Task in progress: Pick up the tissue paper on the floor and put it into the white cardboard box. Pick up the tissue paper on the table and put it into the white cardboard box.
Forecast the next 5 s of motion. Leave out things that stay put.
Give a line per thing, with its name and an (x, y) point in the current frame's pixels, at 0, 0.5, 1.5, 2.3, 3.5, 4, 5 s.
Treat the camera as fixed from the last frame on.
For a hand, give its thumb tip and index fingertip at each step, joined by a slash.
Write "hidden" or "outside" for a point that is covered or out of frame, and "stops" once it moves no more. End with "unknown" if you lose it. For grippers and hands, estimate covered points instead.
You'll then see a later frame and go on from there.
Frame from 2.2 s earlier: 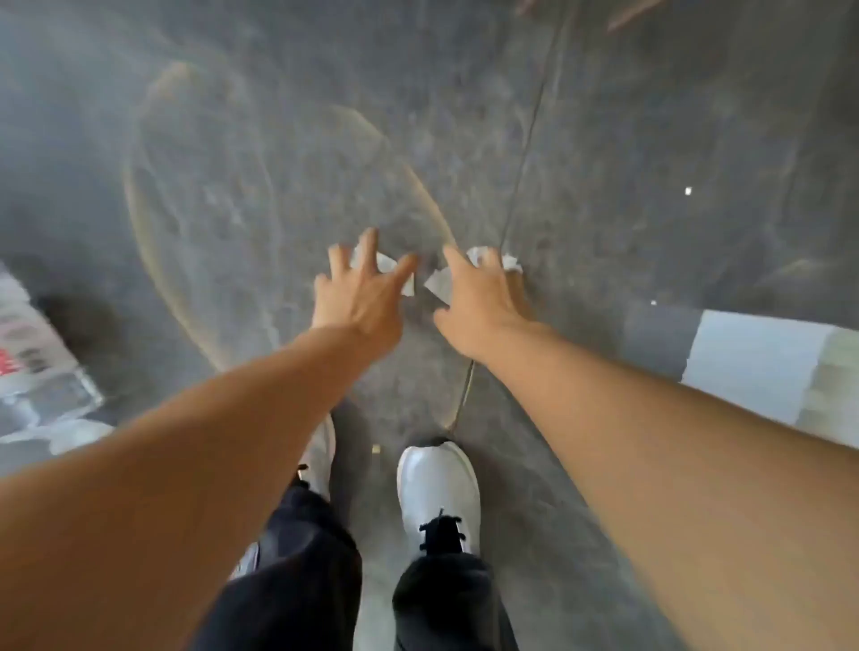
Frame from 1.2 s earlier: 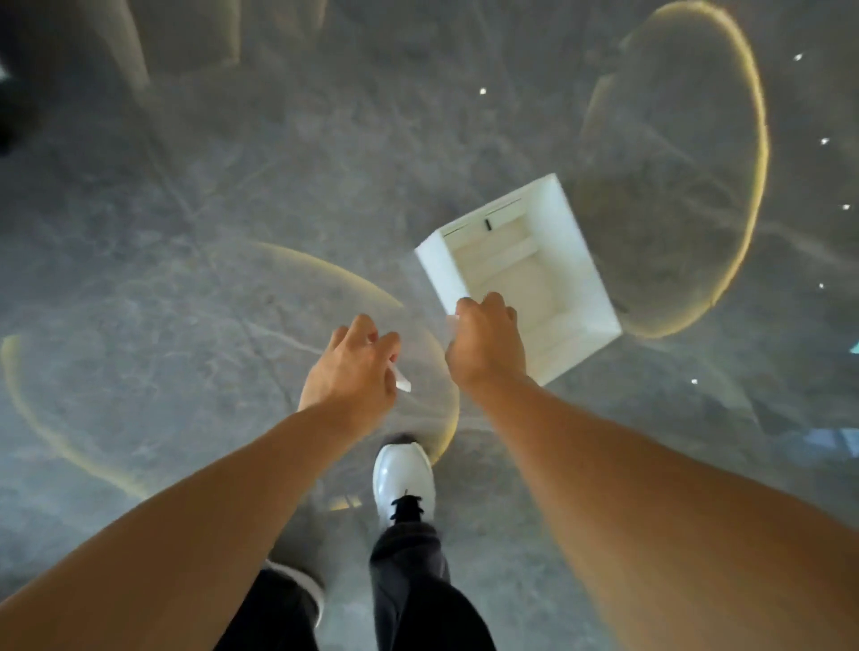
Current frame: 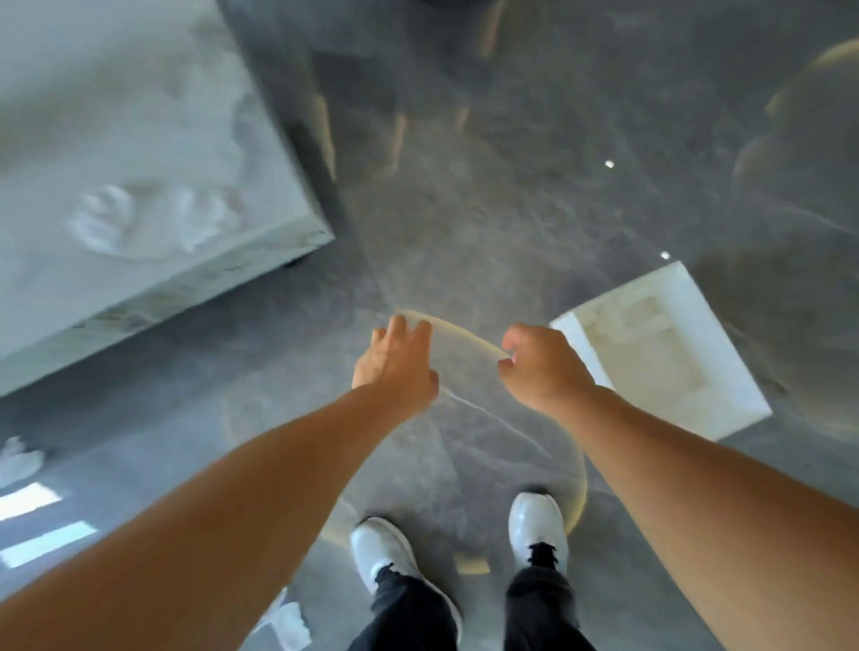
crumpled white tissue: (105, 219) (105, 219) hidden (538, 371) hidden hidden hidden
crumpled white tissue: (204, 217) (204, 217) hidden (638, 402) hidden hidden hidden
left hand: (430, 365)/(426, 334) (55, 361)/(61, 339) (132, 249)/(151, 238) (522, 384)/(540, 357) (466, 346)/(457, 319) (111, 539)/(109, 519) outside
right hand: (506, 359)/(507, 349) (162, 281)/(184, 254) (244, 212)/(232, 217) (654, 392)/(656, 378) (595, 344)/(598, 323) (235, 434)/(245, 408) outside

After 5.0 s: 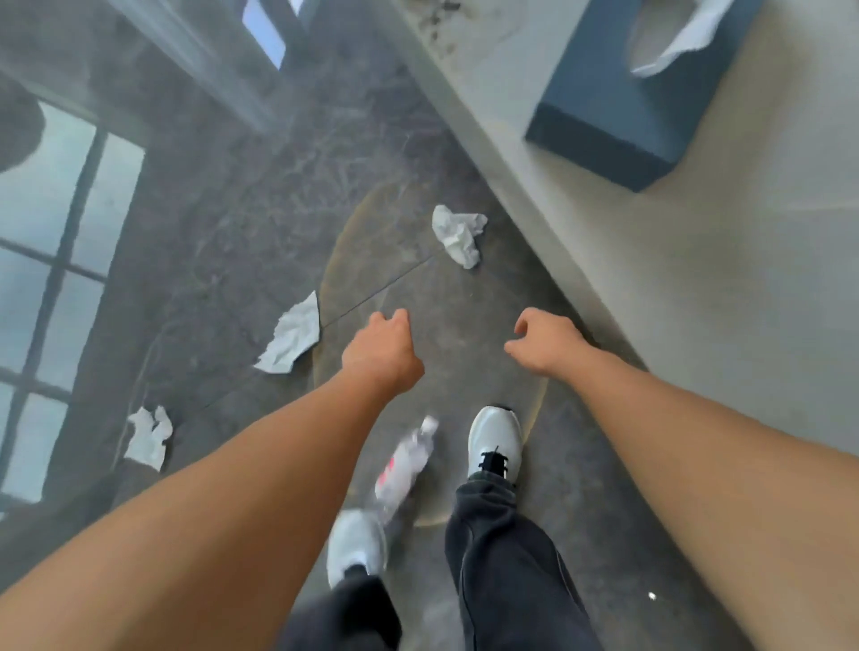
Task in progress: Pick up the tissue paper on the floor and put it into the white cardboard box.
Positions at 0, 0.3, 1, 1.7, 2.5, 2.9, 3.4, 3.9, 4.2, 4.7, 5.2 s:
crumpled white tissue: (458, 234) (458, 234) (429, 259) (417, 291) (530, 501) outside outside outside hidden hidden hidden
flat white tissue: (290, 336) (290, 336) (312, 340) (334, 329) (424, 492) outside outside outside hidden hidden hidden
left hand: (406, 359)/(402, 337) (323, 349)/(307, 324) (299, 330)/(289, 325) (323, 336)/(321, 332) (406, 490)/(411, 473) outside outside outside outside outside outside
right hand: (508, 345)/(515, 334) (439, 304)/(451, 270) (434, 269)/(435, 255) (428, 303)/(422, 294) (534, 510)/(539, 517) outside outside outside outside outside outside

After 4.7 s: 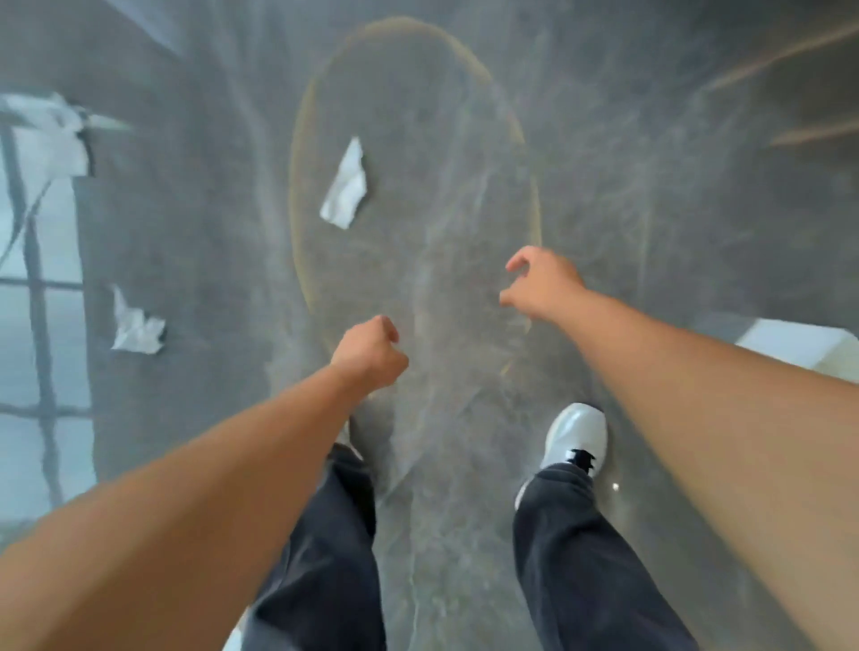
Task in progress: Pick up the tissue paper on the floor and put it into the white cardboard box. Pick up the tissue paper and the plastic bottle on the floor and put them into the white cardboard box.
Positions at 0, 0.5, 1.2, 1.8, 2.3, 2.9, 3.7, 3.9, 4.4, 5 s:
long white tissue: (345, 185) (345, 185) (341, 179) (274, 192) (412, 369) outside hidden hidden hidden hidden
small crumpled white tissue: (136, 326) (136, 326) (138, 316) (136, 302) (291, 337) (793, 513) hidden hidden hidden hidden
left hand: (395, 358)/(393, 339) (142, 382)/(127, 362) (179, 330)/(143, 325) (149, 332)/(161, 315) (287, 378)/(311, 352) (739, 524)/(750, 511) (744, 443)/(747, 410) (665, 398)/(665, 368) (18, 284)/(51, 238) outside
right hand: (497, 300)/(505, 275) (252, 301)/(269, 264) (337, 223)/(329, 210) (268, 236)/(268, 231) (407, 435)/(399, 424) (824, 544)/(809, 523) (809, 518)/(811, 483) (746, 465)/(744, 433) (251, 282)/(269, 252) outside

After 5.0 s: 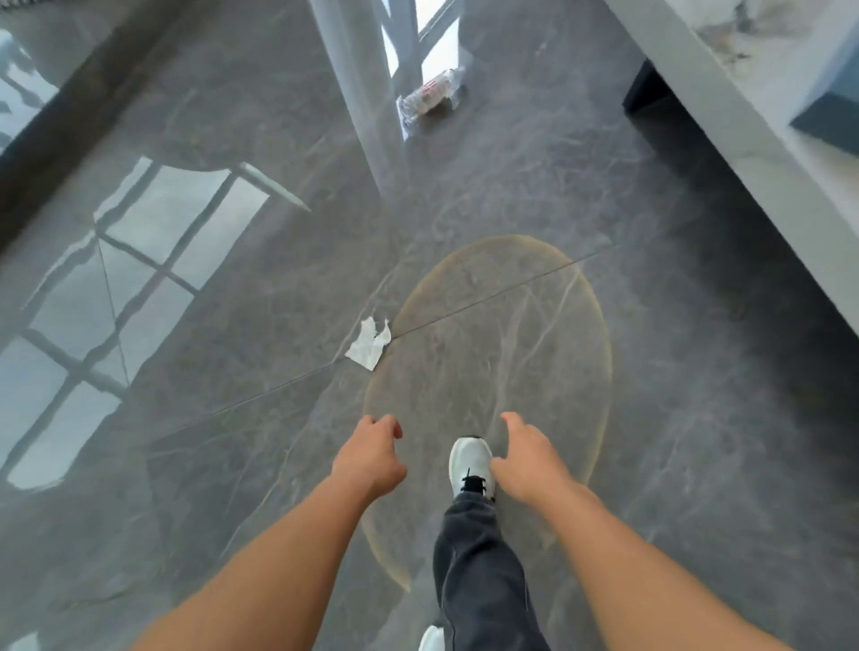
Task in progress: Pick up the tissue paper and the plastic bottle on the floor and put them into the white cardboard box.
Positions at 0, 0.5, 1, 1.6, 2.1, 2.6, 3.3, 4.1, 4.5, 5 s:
torn white tissue: (368, 344) (368, 344) (368, 344) (368, 343) (375, 317) (401, 181) (370, 204) (292, 503) outside hidden
clear plastic bottle: (431, 94) (431, 94) (431, 94) (431, 94) (431, 94) (436, 94) (416, 158) (281, 355) outside hidden
left hand: (391, 462)/(398, 434) (393, 321)/(391, 314) (394, 296)/(384, 297) (396, 319)/(367, 320) (388, 304)/(383, 305) (411, 177)/(408, 176) (374, 205)/(373, 201) (316, 517)/(295, 506) outside unknown
right hand: (502, 458)/(506, 414) (442, 242)/(442, 226) (422, 170)/(406, 172) (429, 203)/(414, 203) (428, 212)/(415, 208) (430, 109)/(406, 97) (403, 170)/(383, 157) (293, 400)/(236, 424) outside unknown

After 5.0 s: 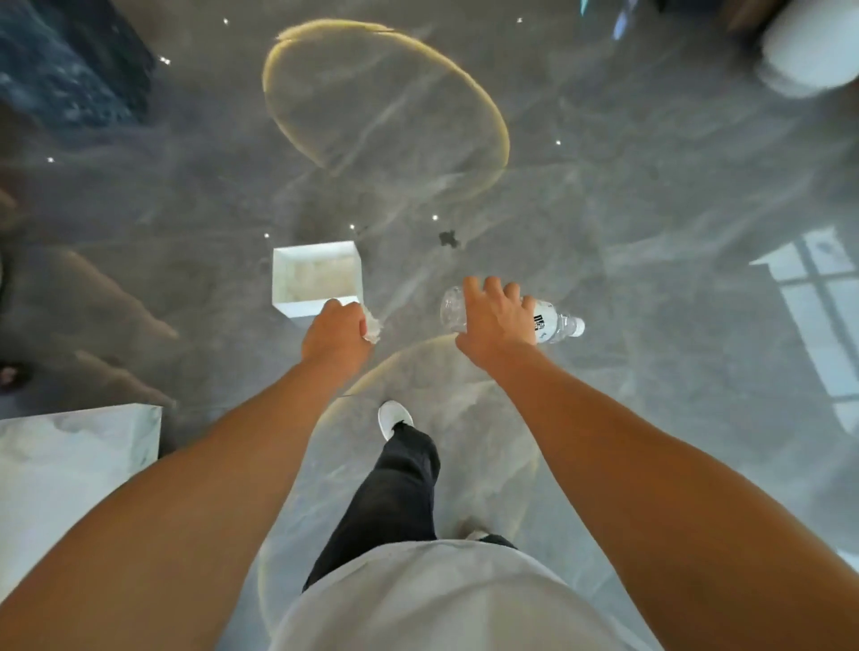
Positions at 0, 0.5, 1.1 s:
torn white tissue: (369, 326) (303, 235) (296, 244)
clear plastic bottle: (511, 318) (396, 225) (319, 239)
left hand: (358, 338)/(363, 335) (293, 245)/(297, 239) (283, 249)/(286, 242)
right hand: (470, 336)/(471, 287) (357, 217)/(353, 185) (298, 223)/(307, 211)

